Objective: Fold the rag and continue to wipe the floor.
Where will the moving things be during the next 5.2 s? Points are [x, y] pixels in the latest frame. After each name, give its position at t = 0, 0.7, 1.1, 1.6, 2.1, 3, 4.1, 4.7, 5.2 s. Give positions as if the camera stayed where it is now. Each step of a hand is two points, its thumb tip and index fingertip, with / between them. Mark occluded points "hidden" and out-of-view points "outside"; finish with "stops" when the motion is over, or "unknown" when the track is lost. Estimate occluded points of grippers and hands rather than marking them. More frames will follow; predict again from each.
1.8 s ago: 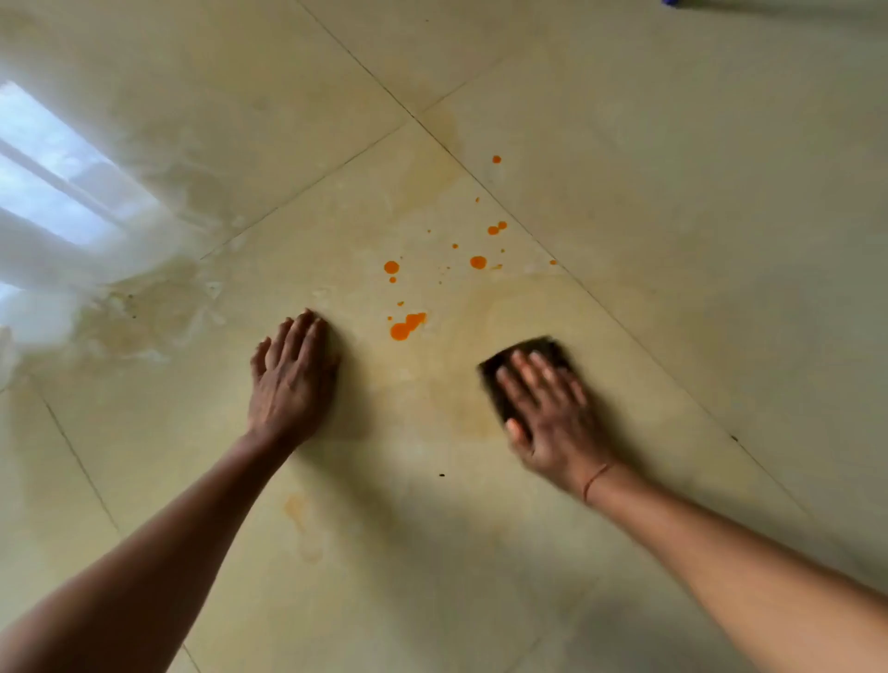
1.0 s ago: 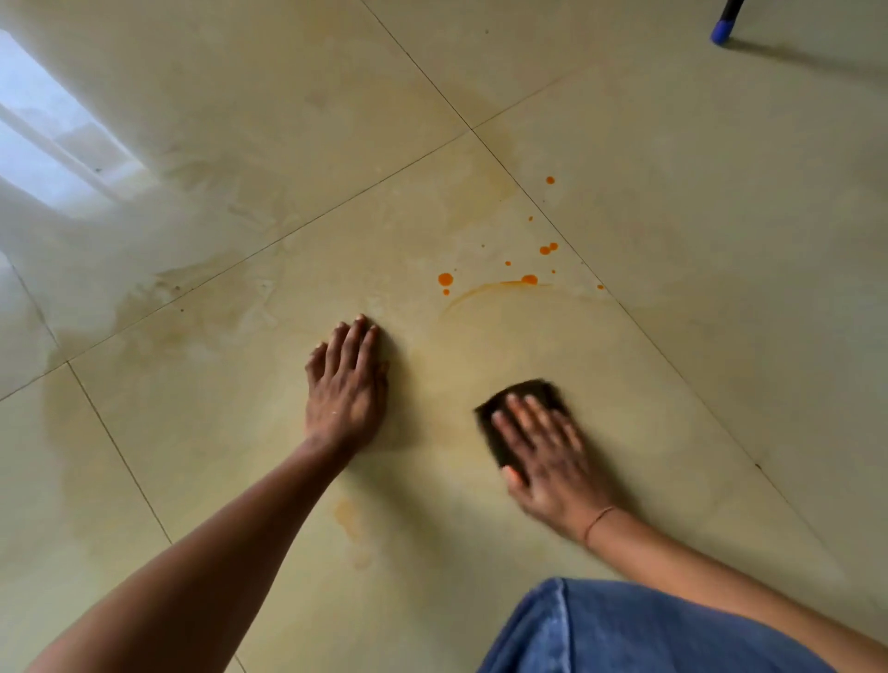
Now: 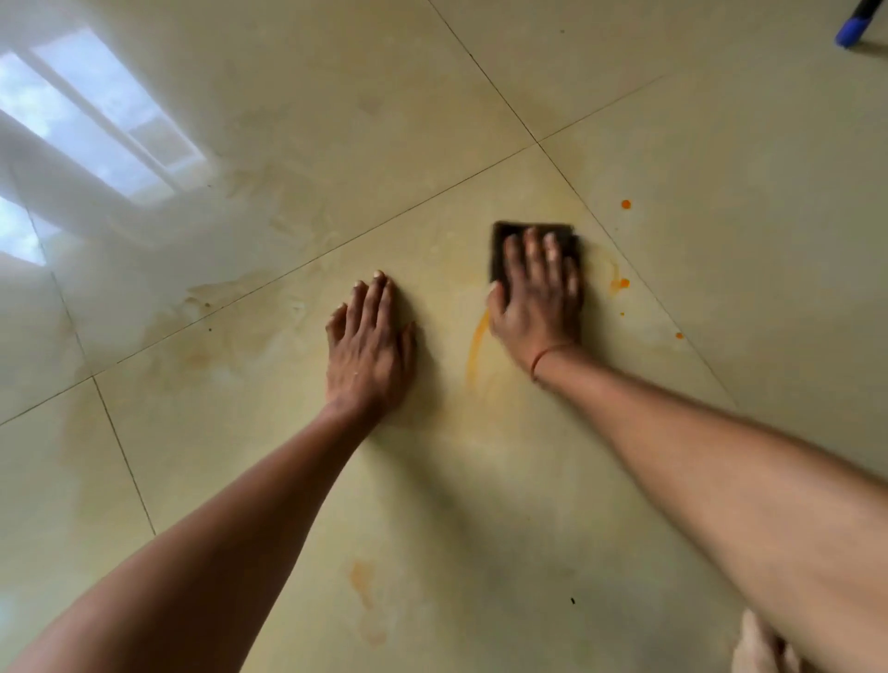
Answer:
dark brown checked rag: [534, 265] [521, 300] [604, 349] [613, 328] [644, 312] [617, 178] [440, 278] [393, 593] [342, 319]
left hand: [409, 323]/[383, 279] [400, 321]/[382, 282] [429, 321]/[394, 276] [540, 346]/[512, 269] [540, 369]/[523, 261] [558, 315]/[513, 208] [297, 502]/[229, 477] [219, 560]/[191, 507] [257, 530]/[128, 506]
right hand: [500, 284]/[520, 243] [485, 322]/[496, 278] [578, 382]/[582, 329] [611, 363]/[589, 315] [615, 352]/[615, 297] [590, 206]/[600, 170] [419, 319]/[399, 268] [442, 632]/[371, 630] [352, 360]/[313, 320]

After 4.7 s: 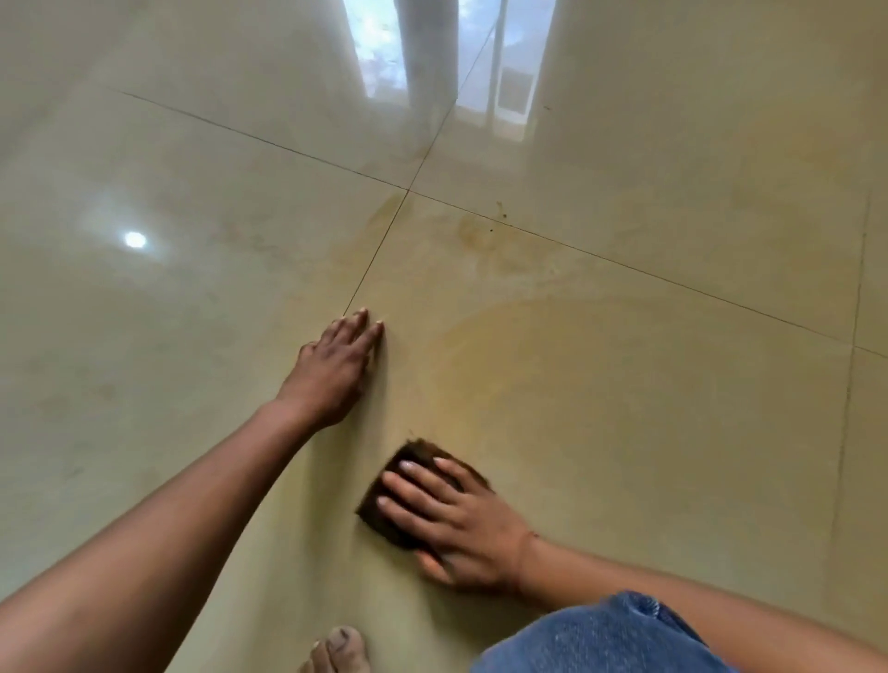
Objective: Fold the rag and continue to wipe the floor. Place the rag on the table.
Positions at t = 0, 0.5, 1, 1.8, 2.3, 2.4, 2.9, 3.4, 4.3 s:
dark brown checked rag: [419, 497] [573, 308] [528, 259] [585, 315] [820, 619] outside hidden hidden hidden
left hand: [361, 357]/[377, 313] [392, 367]/[350, 276] [391, 366]/[349, 275] [500, 339]/[528, 299] [484, 545]/[491, 526] [599, 644]/[595, 622] unknown
right hand: [422, 556]/[387, 499] [550, 338]/[550, 289] [504, 284]/[509, 239] [549, 339]/[560, 295] [752, 630]/[733, 615] outside unknown

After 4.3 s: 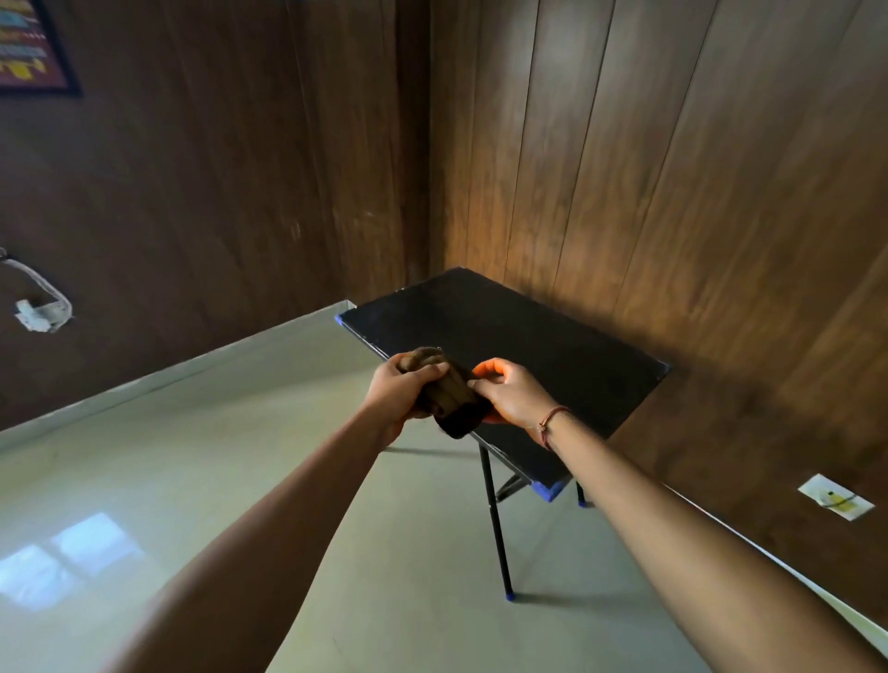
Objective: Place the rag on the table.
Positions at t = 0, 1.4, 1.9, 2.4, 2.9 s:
dark brown checked rag: [448, 393] [411, 309] [411, 298] [440, 362] [531, 393]
left hand: [447, 369]/[433, 359] [403, 301]/[410, 303] [413, 286]/[416, 284] [438, 355]/[440, 356] [507, 393]/[519, 396]
right hand: [466, 381]/[468, 375] [421, 302]/[421, 295] [419, 300]/[438, 292] [442, 360]/[448, 358] [534, 416]/[543, 408]

